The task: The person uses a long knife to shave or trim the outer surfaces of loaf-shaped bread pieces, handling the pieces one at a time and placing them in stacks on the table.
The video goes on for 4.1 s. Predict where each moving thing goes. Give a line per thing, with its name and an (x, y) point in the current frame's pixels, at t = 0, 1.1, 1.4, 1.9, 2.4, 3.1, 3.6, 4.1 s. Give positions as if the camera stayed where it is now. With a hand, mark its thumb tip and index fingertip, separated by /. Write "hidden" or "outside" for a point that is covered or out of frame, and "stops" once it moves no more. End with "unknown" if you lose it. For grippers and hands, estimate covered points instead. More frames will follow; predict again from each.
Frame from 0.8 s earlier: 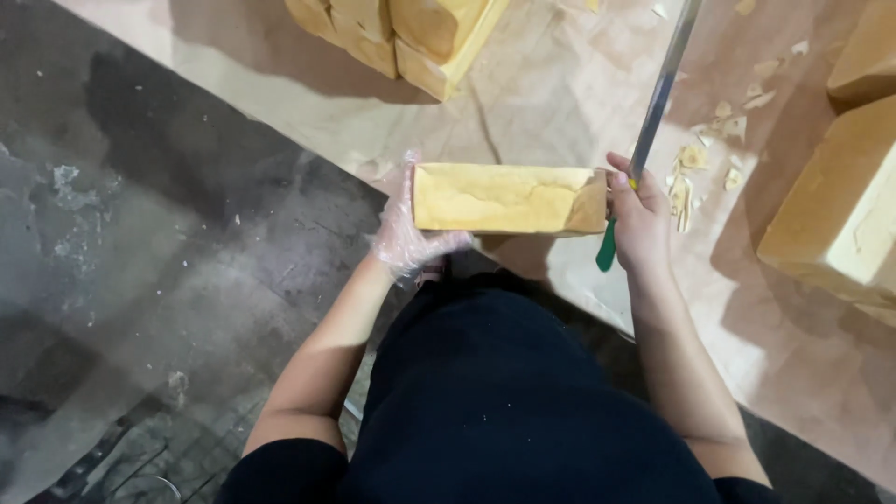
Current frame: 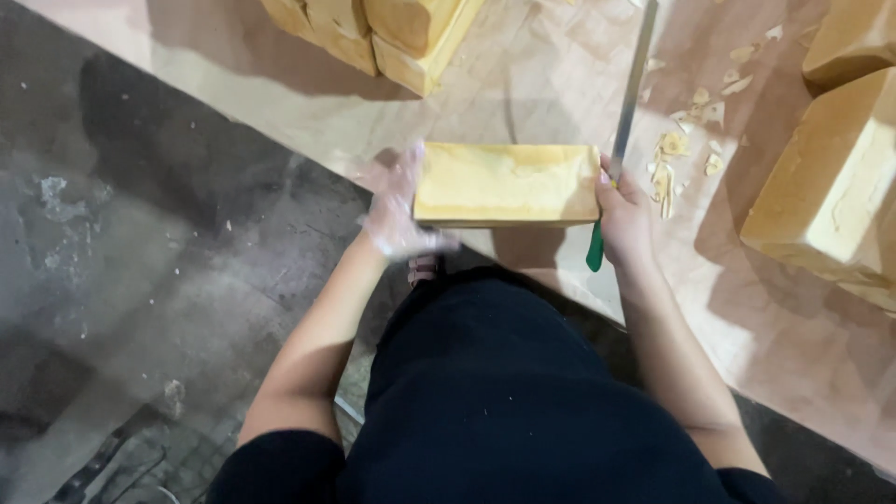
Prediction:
golden rectangular bread loaf: (507, 183) (481, 171) (481, 171) (481, 171) (481, 171) outside outside outside
long knife with green handle: (626, 123) (576, 260) (544, 257) (540, 257) (619, 194) (681, 134) stops
left hand: (456, 238)/(412, 141) (458, 253)/(456, 237) (423, 248)/(410, 200) (426, 250)/(414, 198) (386, 219)/(375, 211) outside outside outside
right hand: (608, 171)/(601, 153) (590, 279)/(579, 247) (551, 276)/(531, 242) (546, 277)/(524, 244) (617, 236)/(613, 205) (545, 40)/outside outside outside

